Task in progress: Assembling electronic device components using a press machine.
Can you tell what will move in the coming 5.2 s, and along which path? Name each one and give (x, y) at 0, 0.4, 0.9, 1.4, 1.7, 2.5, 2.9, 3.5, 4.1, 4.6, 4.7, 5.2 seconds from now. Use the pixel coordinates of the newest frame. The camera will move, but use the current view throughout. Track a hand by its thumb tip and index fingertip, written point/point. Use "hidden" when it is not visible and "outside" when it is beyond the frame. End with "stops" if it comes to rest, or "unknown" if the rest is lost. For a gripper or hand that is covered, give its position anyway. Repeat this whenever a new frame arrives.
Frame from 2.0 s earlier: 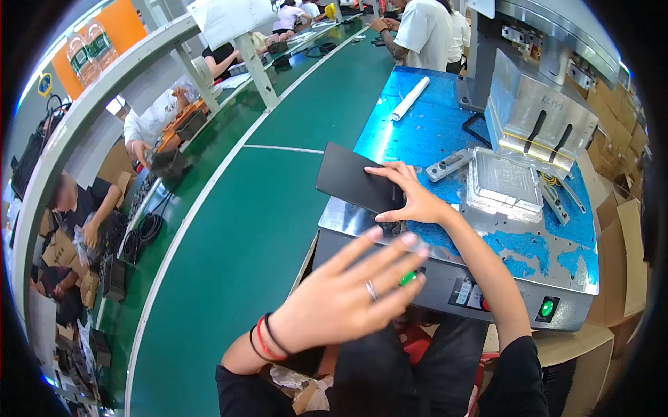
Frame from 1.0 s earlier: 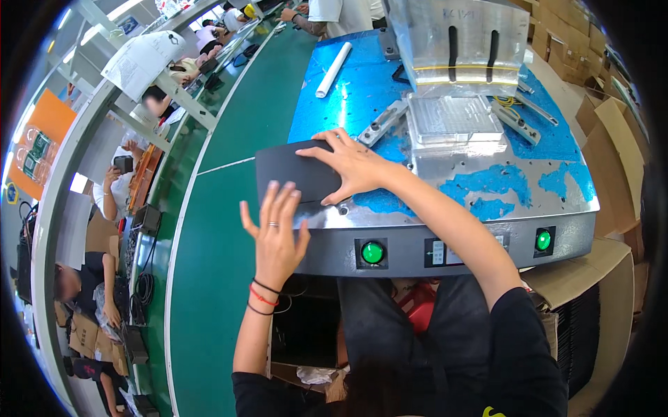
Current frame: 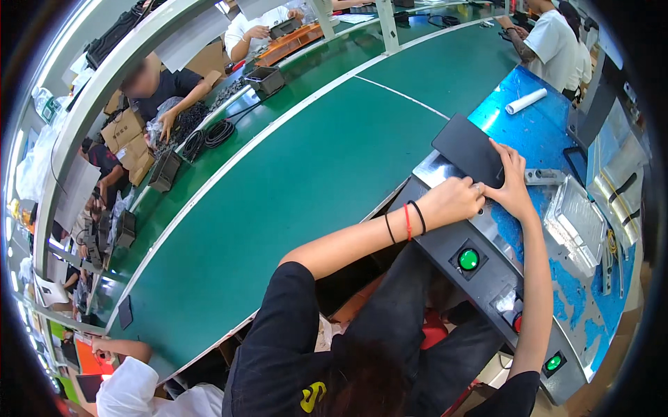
black rectangular plastic panel: (470, 152) (469, 156) (469, 156) (467, 158) (467, 158) (467, 158) (514, 129) (529, 136) stops
right hand: (479, 189)/(493, 141) (481, 190)/(493, 141) (477, 192)/(492, 142) (479, 193)/(489, 143) (479, 193)/(489, 143) (475, 193)/(490, 141) (528, 149)/(501, 134) (546, 149)/(512, 134) (541, 148)/(514, 136) stops

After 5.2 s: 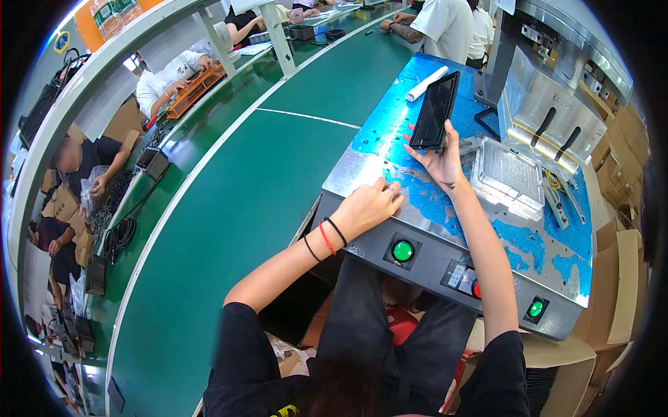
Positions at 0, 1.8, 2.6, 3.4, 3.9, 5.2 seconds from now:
left hand: (393, 206)/(389, 198) (329, 307)/(339, 184) (144, 402)/(134, 354) outside/(144, 415) outside outside/(97, 412)
right hand: (449, 120)/(421, 120) (433, 123)/(410, 123) stops

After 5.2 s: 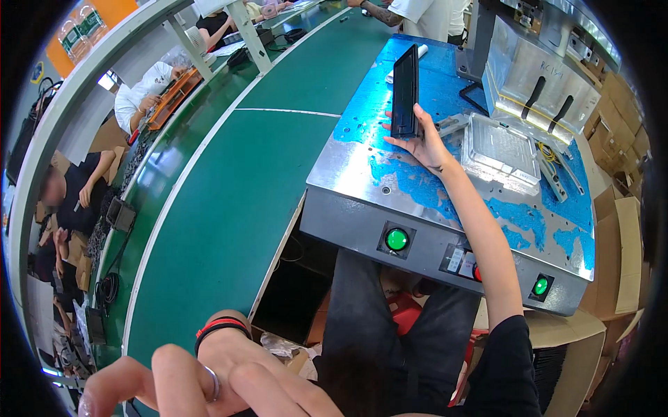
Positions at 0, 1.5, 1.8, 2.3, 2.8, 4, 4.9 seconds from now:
black rectangular plastic panel: (405, 93) (402, 93) (405, 92) (395, 100) (397, 99) hidden (393, 100)
right hand: (416, 103)/(397, 103) (414, 105)/(393, 106) (420, 101)/(393, 107) (409, 106)/(386, 114) (411, 104)/(386, 113) unknown

